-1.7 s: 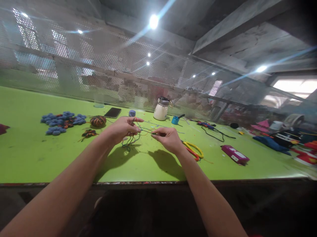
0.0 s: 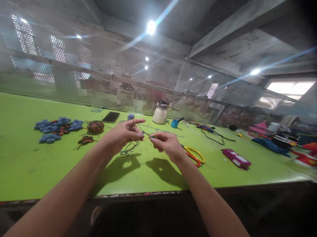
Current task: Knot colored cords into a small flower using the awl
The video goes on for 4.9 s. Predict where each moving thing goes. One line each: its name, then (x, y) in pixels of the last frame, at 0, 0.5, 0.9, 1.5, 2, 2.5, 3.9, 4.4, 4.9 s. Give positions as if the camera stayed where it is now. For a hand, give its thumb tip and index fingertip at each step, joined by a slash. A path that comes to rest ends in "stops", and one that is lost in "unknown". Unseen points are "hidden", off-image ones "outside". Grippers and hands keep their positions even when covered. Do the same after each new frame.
left hand: (145, 136)/(145, 121) (140, 135)/(145, 122) (143, 138)/(147, 127) (147, 141)/(150, 127) (142, 130)/(147, 130) (148, 137)/(148, 128) (144, 131)/(146, 122) (147, 136)/(145, 125) (152, 142)/(146, 116)
right hand: (151, 140)/(149, 138) (152, 140)/(150, 138) (151, 141)/(149, 140) (152, 139)/(147, 131) (153, 139)/(148, 132) (151, 141)/(146, 133) (154, 138)/(151, 135) (152, 137)/(152, 136) (150, 139)/(146, 133)

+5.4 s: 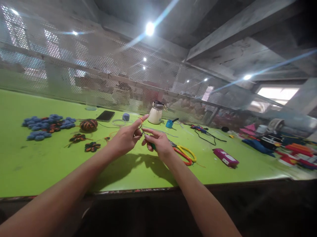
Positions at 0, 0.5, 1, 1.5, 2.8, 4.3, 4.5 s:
dark multicolored cord: (141, 131) (138, 137) (136, 138) (136, 139) stops
left hand: (141, 137)/(145, 115) (140, 136)/(138, 119) (140, 132)/(139, 121) (140, 137)/(138, 120) (141, 138)/(137, 123) (142, 138)/(140, 124) (140, 136)/(140, 124)

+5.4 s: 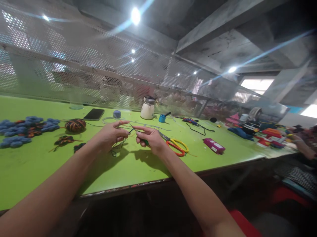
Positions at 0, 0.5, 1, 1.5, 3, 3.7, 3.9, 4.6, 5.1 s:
left hand: (132, 134)/(130, 122) (132, 135)/(132, 123) (132, 134)/(131, 122) (130, 136)/(130, 126) (128, 135)/(131, 120) (126, 133)/(130, 121) (127, 131)/(130, 121) (126, 133)/(129, 122) (127, 133)/(129, 121)

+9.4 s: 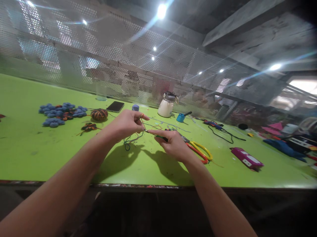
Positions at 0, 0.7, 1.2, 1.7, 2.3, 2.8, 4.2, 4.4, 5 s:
green-handled awl: (158, 136) (157, 139) (156, 140) (155, 141) (156, 140) (158, 137) (158, 139) (157, 140) (151, 135)
left hand: (146, 130)/(149, 121) (143, 133)/(148, 127) (140, 135)/(148, 129) (140, 136)/(147, 130) (141, 136)/(148, 129) (145, 134)/(148, 124) stops
right hand: (158, 140)/(148, 131) (155, 142)/(146, 134) (154, 144)/(146, 135) (154, 145)/(146, 138) (155, 143)/(146, 135) (157, 140)/(148, 132) (157, 142)/(148, 134) (157, 142)/(148, 135) (159, 140)/(148, 132)

